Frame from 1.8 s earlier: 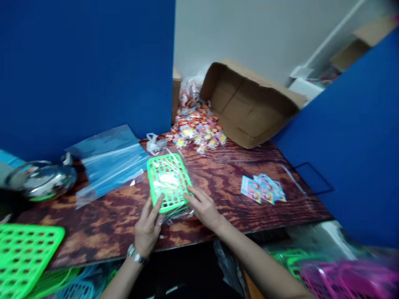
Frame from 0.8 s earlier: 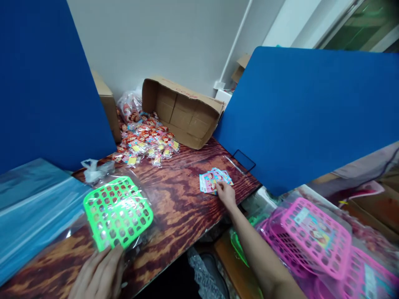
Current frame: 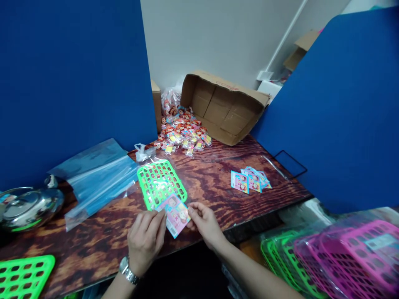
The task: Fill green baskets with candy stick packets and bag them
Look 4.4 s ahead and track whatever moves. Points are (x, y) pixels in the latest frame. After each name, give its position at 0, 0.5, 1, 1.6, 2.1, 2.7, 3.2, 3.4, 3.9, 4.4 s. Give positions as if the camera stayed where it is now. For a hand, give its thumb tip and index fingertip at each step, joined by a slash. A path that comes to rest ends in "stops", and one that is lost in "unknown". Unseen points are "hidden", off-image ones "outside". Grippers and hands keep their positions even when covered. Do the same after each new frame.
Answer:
green lidded basket in clear bag: (161, 185) (159, 185) (158, 185) (157, 187) (159, 188) (151, 204) hidden outside outside outside
pink and blue cartoon card: (175, 215) (164, 197) (162, 189) (158, 185) (159, 186) (152, 202) hidden outside outside outside
left hand: (163, 219)/(167, 211) (161, 219)/(165, 210) (161, 220)/(166, 212) (161, 227)/(166, 218) (143, 200)/(140, 193) (139, 219)/(133, 202) unknown
right hand: (190, 207)/(187, 208) (173, 231)/(165, 215) (164, 221)/(158, 201) (170, 235)/(157, 221) (177, 197)/(179, 180) (178, 213)/(177, 189) outside/(63, 292) outside/(80, 276) (128, 275)/(117, 244) (127, 271)/(113, 243)

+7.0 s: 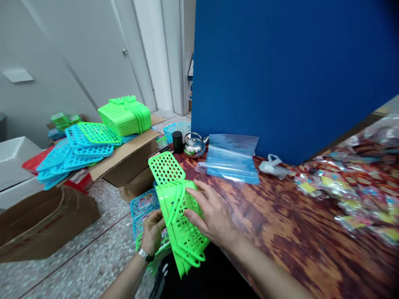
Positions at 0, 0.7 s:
open green basket with handles: (182, 224) (198, 197)
left hand: (171, 218)/(169, 212) (196, 197)/(193, 190)
right hand: (186, 212)/(188, 187) (201, 215)/(196, 190)

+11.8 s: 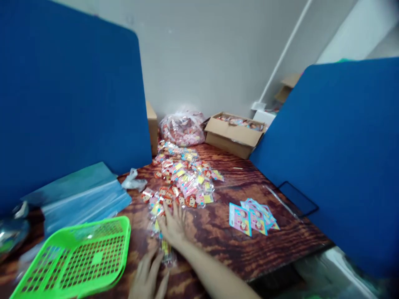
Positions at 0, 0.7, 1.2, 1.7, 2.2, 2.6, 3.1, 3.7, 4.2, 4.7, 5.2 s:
stack of candy stick packets: (165, 245) (170, 257) (191, 250) (157, 256) (165, 254) (173, 261) (169, 263) (163, 266) (160, 273) (163, 275) (163, 276)
left hand: (166, 270)/(165, 250) (158, 254)/(162, 237) (170, 237)/(177, 226) (155, 289)/(164, 279) (156, 290)/(165, 276) (151, 285)/(158, 272) (152, 284)/(159, 272) (154, 278)/(140, 252) (157, 280)/(139, 251) (156, 284)/(149, 259) (155, 282)/(156, 277)
right hand: (161, 216)/(165, 201) (176, 255)/(174, 249) (192, 247)/(191, 244) (157, 247)/(152, 241) (175, 250)/(173, 246) (179, 260)/(174, 250) (171, 211)/(171, 213) (170, 273)/(154, 246) (171, 276)/(163, 252) (170, 213)/(161, 214) (156, 267)/(157, 253)

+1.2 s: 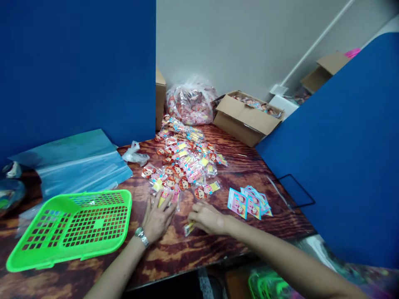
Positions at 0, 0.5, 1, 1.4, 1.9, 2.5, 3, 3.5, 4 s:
stack of candy stick packets: (191, 227) (159, 229) (166, 228) (173, 234) (169, 236) (164, 238) (161, 244) (164, 246) (164, 246)
left hand: (171, 213)/(179, 204) (156, 257)/(164, 249) (157, 258)/(166, 247) (152, 254)/(159, 243) (153, 253)/(160, 243) (155, 248)/(142, 225) (158, 250)/(141, 224) (157, 252)/(151, 231) (156, 251)/(157, 247)
right hand: (193, 225)/(191, 221) (158, 221)/(153, 215) (176, 226)/(174, 222) (179, 234)/(174, 225) (174, 190)/(173, 191) (170, 245)/(156, 220) (171, 247)/(164, 226) (172, 191)/(163, 191) (157, 238)/(158, 226)

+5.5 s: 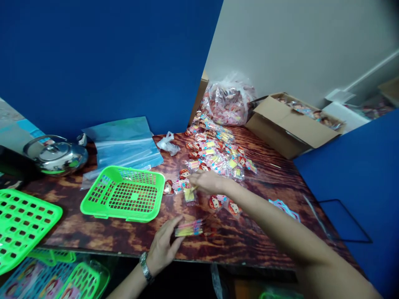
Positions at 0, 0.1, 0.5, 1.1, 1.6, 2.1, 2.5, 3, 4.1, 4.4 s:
stack of candy stick packets: (189, 228) (189, 228) (189, 229) (192, 236) (192, 235) (193, 245) (192, 244) (192, 245) (184, 235) (184, 236)
candy stick packet with yellow label: (188, 190) (188, 190) (191, 179) (234, 197) (235, 193) (218, 199) (196, 197) (193, 217) (189, 188) (183, 194)
candy stick packet with cartoon girl: (175, 187) (175, 187) (175, 187) (175, 187) (175, 187) (175, 187) (175, 187) (175, 187) (189, 197) (189, 204)
candy stick packet with cartoon girl: (232, 206) (232, 206) (232, 206) (232, 206) (261, 216) (235, 227) (208, 221) hidden (190, 202) (190, 213)
left hand: (180, 235)/(181, 217) (180, 235)/(181, 217) (180, 235)/(180, 217) (184, 242)/(183, 222) (184, 242)/(184, 222) (184, 247)/(186, 229) (183, 248)/(187, 230) (184, 250)/(188, 231) (176, 240)/(179, 222) (175, 240)/(177, 224)
right hand: (194, 188)/(192, 187) (194, 187)/(192, 189) (194, 181)/(194, 180) (229, 192)/(233, 189) (228, 192)/(229, 185) (212, 195)/(213, 192) (190, 204)/(190, 182) (201, 221)/(184, 216) (185, 186)/(193, 176) (180, 196)/(178, 177)

